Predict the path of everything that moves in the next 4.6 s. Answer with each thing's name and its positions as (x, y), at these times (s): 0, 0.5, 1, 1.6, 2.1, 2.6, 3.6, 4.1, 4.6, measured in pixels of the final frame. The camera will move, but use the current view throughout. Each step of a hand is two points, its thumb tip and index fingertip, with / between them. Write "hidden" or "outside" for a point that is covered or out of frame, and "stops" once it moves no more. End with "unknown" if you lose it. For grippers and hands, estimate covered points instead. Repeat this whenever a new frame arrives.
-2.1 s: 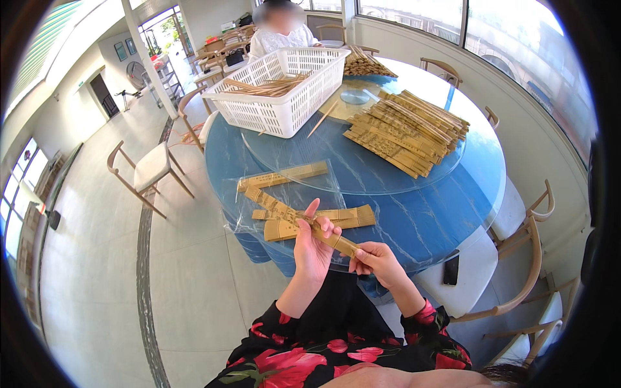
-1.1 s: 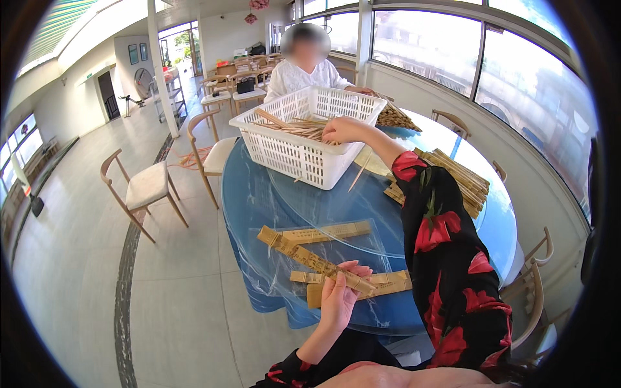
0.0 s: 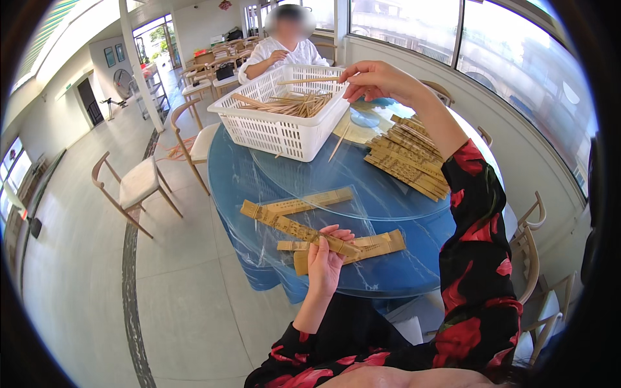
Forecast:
printed brown paper chopstick sleeve: (299, 230) (290, 234) (297, 228) (307, 230) (313, 224) (261, 218) (301, 213) (322, 215) (324, 217)
wooden chopstick: (325, 80) (415, 205) (403, 231) (397, 237) (390, 239) (344, 225) (334, 229) hidden hidden
left hand: (319, 237)/(332, 227) (297, 232)/(309, 221) (302, 226)/(311, 213) (317, 230)/(325, 217) (347, 231)/(345, 221) (291, 218)/(290, 210) (283, 205)/(295, 192) (304, 208)/(315, 197) (312, 213)/(322, 204)
right hand: (346, 80)/(338, 83) (398, 208)/(392, 203) (380, 241)/(368, 229) (370, 241)/(366, 223) (368, 242)/(365, 213) (386, 227)/(385, 229) (376, 245)/(367, 251) (370, 247)/(363, 243) (369, 253)/(362, 252)

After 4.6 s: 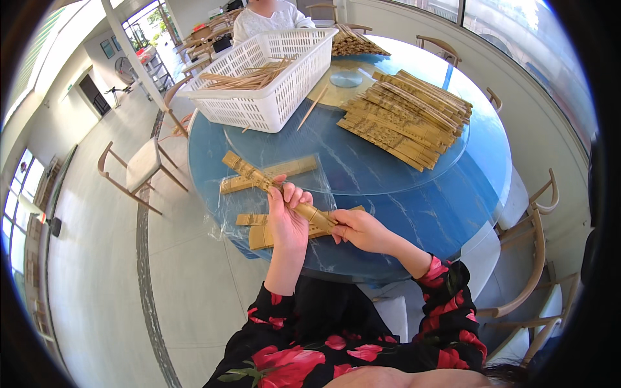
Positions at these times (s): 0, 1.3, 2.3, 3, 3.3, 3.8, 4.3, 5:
printed brown paper chopstick sleeve: (279, 191) (323, 142) (381, 145) stops
left hand: (269, 187)/(280, 176) (303, 203)/(311, 195) (307, 160)/(314, 160) (263, 93)/(262, 98) (255, 93)/(256, 100) (262, 88)/(263, 96) (249, 78)/(246, 82) (241, 80)/(237, 82)
right hand: (333, 228)/(326, 227) (385, 149)/(377, 153) (375, 157)/(376, 143) (367, 176)/(363, 166) (364, 179)/(358, 171) (363, 182)/(357, 176) (363, 178)/(357, 174) (363, 173)/(356, 170)

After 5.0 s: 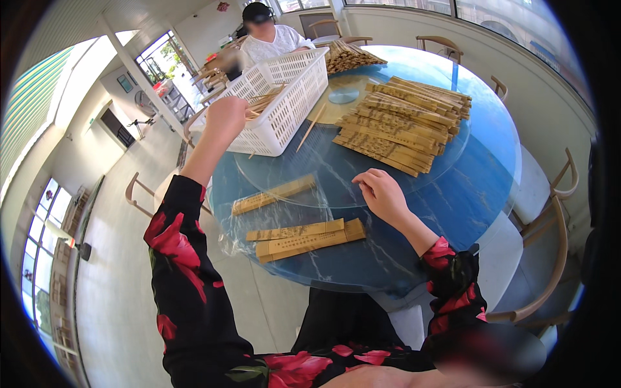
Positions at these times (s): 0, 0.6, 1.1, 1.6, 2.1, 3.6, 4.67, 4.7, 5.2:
printed brown paper chopstick sleeve: (296, 231) (296, 231) (296, 230) (317, 199) (313, 210) (315, 213) (318, 205) (318, 206) (318, 211)
wooden chopstick: hidden (362, 196) (375, 216) (380, 187) (377, 197) (369, 203) (373, 197) stops
left hand: (242, 112)/(240, 114) (317, 217)/(313, 208) (330, 228)/(329, 225) (343, 204)/(344, 194) (342, 212)/(339, 200) (340, 207)/(346, 197) (351, 212)/(350, 196) stops
right hand: (362, 185)/(356, 183) (350, 203)/(341, 193) (347, 215)/(363, 218) (357, 183)/(365, 193) (360, 201)/(362, 204) (356, 207)/(354, 213) (359, 205)/(363, 207) stops

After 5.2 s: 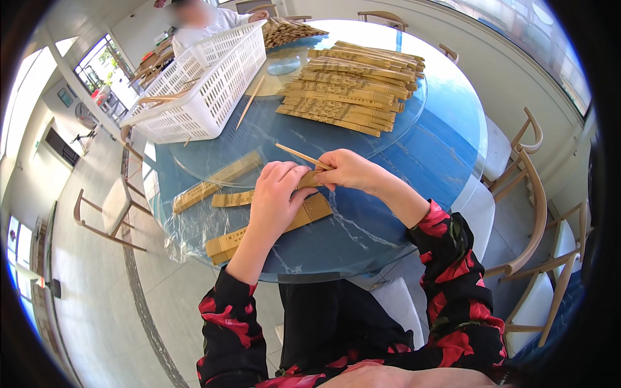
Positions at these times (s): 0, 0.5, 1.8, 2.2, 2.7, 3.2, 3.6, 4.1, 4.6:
printed brown paper chopstick sleeve: (268, 194) (269, 199) (265, 195) (263, 195) (272, 198) (272, 198) (272, 206) (272, 205) (266, 201)
wooden chopstick: (330, 169) (329, 168) (358, 164) (353, 145) (332, 168) (334, 171) (334, 174) (334, 175) (359, 159)
left hand: (310, 190)/(307, 168) (310, 190)/(310, 167) (301, 183)/(297, 163) (301, 182)/(291, 161) (308, 193)/(305, 171) (314, 196)/(310, 172) (312, 194)/(309, 175) (315, 197)/(310, 178) (305, 188)/(297, 170)
right hand: (312, 179)/(321, 182) (309, 176)/(322, 184) (336, 165)/(331, 176) (329, 150)/(327, 161) (319, 181)/(321, 185) (320, 183)/(323, 189) (315, 183)/(323, 186) (316, 185)/(322, 188) (339, 152)/(337, 171)

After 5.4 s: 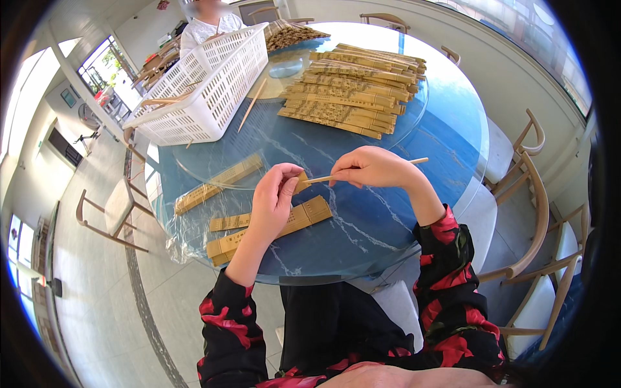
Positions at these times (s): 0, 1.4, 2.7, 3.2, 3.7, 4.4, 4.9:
printed brown paper chopstick sleeve: (262, 210) (262, 167) (231, 180) (233, 199) (241, 206) (236, 212) (232, 214)
wooden chopstick: (365, 171) hidden (284, 172) (298, 189) hidden hidden hidden
left hand: (298, 182)/(298, 173) (281, 175)/(283, 174) (263, 179)/(268, 184) (287, 196)/(289, 203) (284, 196)/(288, 201) (276, 197)/(282, 200) (263, 199)/(267, 201)
right hand: (337, 177)/(334, 186) (310, 179)/(301, 182) (316, 169)/(319, 189) (311, 189)/(314, 193) (290, 140)/(292, 144) (177, 88)/(182, 86) (246, 144)/(232, 139)

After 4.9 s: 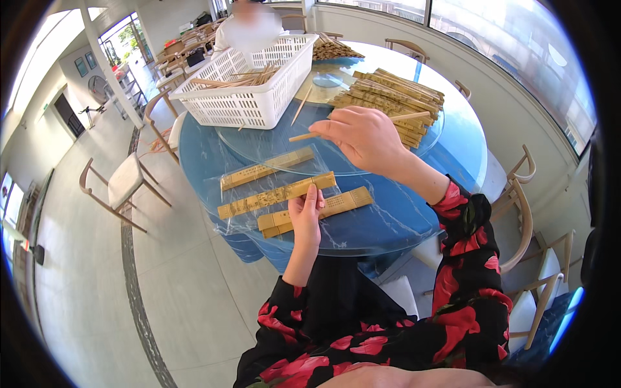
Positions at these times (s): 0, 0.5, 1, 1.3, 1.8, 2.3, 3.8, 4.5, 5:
printed brown paper chopstick sleeve: (278, 196) (278, 194) (279, 194) (274, 191) (266, 186) (271, 186) (290, 208) (285, 206) (290, 189)
wooden chopstick: (359, 126) (392, 181) (381, 189) (370, 194) (356, 205) (351, 211) hidden hidden hidden
left hand: (309, 186)/(312, 189) (308, 191)/(312, 189) (309, 193)/(313, 192) (313, 193)/(315, 188) (295, 190)/(304, 187) (298, 192)/(307, 189) (262, 198)/(279, 198) (263, 197)/(280, 201) (293, 195)/(302, 189)
right hand: (327, 133)/(315, 127) (366, 187)/(355, 180) (348, 193)/(343, 177) (336, 196)/(331, 177) (339, 205)/(330, 178) (401, 228)/(397, 232) (332, 244)/(336, 242) (327, 243)/(327, 237) (328, 224)/(333, 222)

